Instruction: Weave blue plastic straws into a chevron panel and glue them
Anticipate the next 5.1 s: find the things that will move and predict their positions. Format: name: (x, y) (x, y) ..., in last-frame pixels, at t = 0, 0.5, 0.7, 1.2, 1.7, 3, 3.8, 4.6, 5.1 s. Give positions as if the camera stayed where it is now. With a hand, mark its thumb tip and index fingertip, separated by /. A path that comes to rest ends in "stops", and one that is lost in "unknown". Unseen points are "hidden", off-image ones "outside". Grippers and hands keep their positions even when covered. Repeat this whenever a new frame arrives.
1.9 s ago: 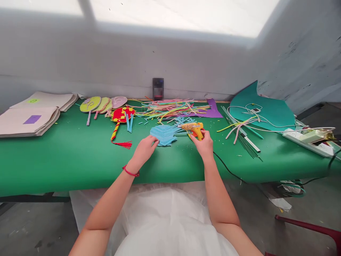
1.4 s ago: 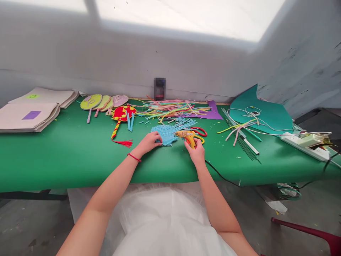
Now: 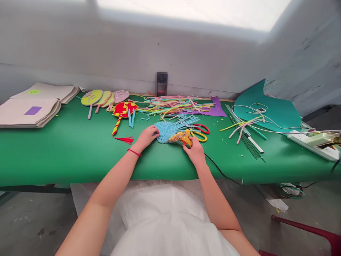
yellow hot glue gun: (183, 137) (185, 137) (186, 138) (189, 137) (187, 133) (175, 133) (175, 134) (181, 137) (190, 133)
left hand: (158, 135)/(159, 135) (158, 135)/(160, 135) (158, 135)/(159, 135) (158, 135)/(159, 135) (157, 134)/(158, 134) (157, 133)/(158, 131) (156, 133)/(157, 127) stops
right hand: (184, 145)/(187, 139) (186, 144)/(189, 139) (188, 144)/(191, 139) (191, 144)/(194, 139) (189, 142)/(193, 136) (179, 140)/(180, 136) (179, 141)/(180, 136) (185, 144)/(186, 139) (190, 141)/(195, 136)

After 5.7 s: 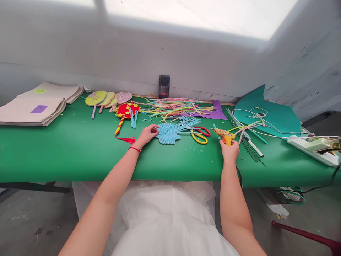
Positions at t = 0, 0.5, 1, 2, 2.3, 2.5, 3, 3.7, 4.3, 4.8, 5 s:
left hand: (158, 134)/(159, 129) (157, 134)/(160, 131) (158, 131)/(158, 131) (159, 137)/(160, 137) (156, 137)/(157, 136) (156, 137)/(157, 137) (156, 136)/(157, 135) (161, 137)/(163, 137) stops
right hand: (220, 141)/(229, 141) (223, 140)/(232, 139) (178, 128)/(176, 127) (176, 135)/(177, 136) (177, 136)/(177, 136) (177, 136)/(178, 136) (178, 136)/(178, 136) (177, 136)/(178, 136) stops

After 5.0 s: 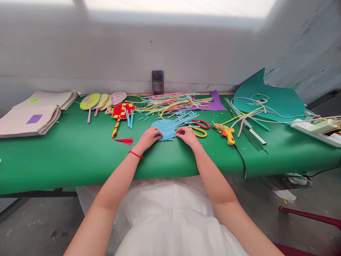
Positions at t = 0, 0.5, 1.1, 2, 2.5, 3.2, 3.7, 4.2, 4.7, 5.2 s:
left hand: (160, 137)/(162, 137) (162, 138)/(164, 137) (162, 138)/(164, 137) (161, 137)/(163, 137) (157, 132)/(159, 131) (154, 135)/(155, 134) stops
right hand: (177, 135)/(177, 133) (169, 137)/(168, 136) (167, 139)/(167, 138) (167, 139)/(166, 139) (168, 135)/(169, 135) (170, 135)/(171, 136) (171, 135)/(172, 135) (172, 133)/(173, 134) (181, 128)/(181, 129) (178, 135)/(177, 134)

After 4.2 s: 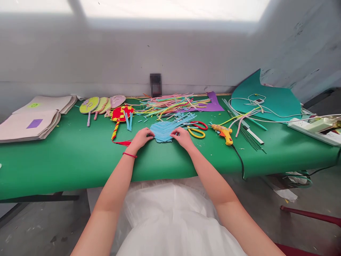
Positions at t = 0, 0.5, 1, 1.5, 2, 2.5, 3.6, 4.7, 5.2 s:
left hand: (153, 137)/(155, 137) (153, 137)/(155, 137) (153, 137)/(154, 137) (154, 136)/(155, 136) (167, 140)/(166, 138) (165, 140)/(166, 139) (163, 139)/(166, 138) (168, 139)/(167, 128) (168, 140)/(168, 132)
right hand: (171, 135)/(171, 135) (179, 130)/(179, 130) (177, 136)/(176, 135) (176, 134)/(177, 134) (174, 137)/(173, 136) (173, 137)/(173, 136) (173, 138)/(172, 137) (176, 130)/(176, 131) (175, 131)/(175, 132)

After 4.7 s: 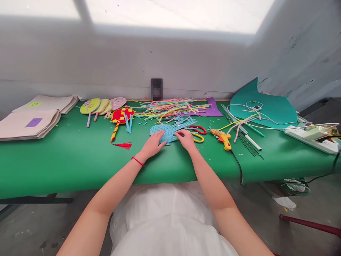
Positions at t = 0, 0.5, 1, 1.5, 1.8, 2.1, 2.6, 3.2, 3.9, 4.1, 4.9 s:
small bunch of blue straws: (129, 124) (129, 124) (129, 124) (129, 122) (132, 122) (155, 119) (170, 125) (163, 122) (157, 123) (158, 124) (142, 128)
left hand: (167, 142)/(166, 131) (167, 143)/(167, 135) (154, 133)/(153, 129) (133, 128)/(131, 125) (137, 131)/(137, 127) (152, 131)/(155, 126) (164, 142)/(168, 134) (162, 138)/(166, 135) (159, 134)/(158, 134) (161, 137)/(161, 134) (158, 131)/(157, 132)
right hand: (176, 133)/(175, 135) (175, 135)/(174, 136) (175, 136)/(174, 136) (175, 135)/(174, 136) (176, 133)/(175, 135) (174, 131)/(173, 134) (168, 137)/(165, 142) (175, 130)/(171, 135) (174, 131)/(168, 134) (174, 131)/(168, 135) (178, 127)/(173, 132)

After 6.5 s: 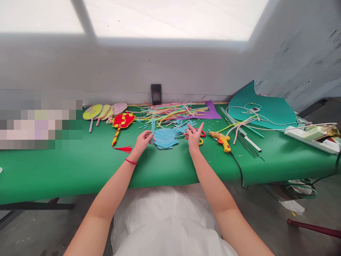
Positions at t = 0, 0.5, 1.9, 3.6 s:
small bunch of blue straws: (153, 128) (158, 129) (144, 129) hidden
left hand: (155, 134)/(154, 134) (155, 135)/(155, 136) (144, 137)/(145, 137) (146, 135)/(146, 134)
right hand: (187, 129)/(204, 123) (180, 130)/(178, 128) (241, 141)/(243, 140) (287, 134)/(282, 137)

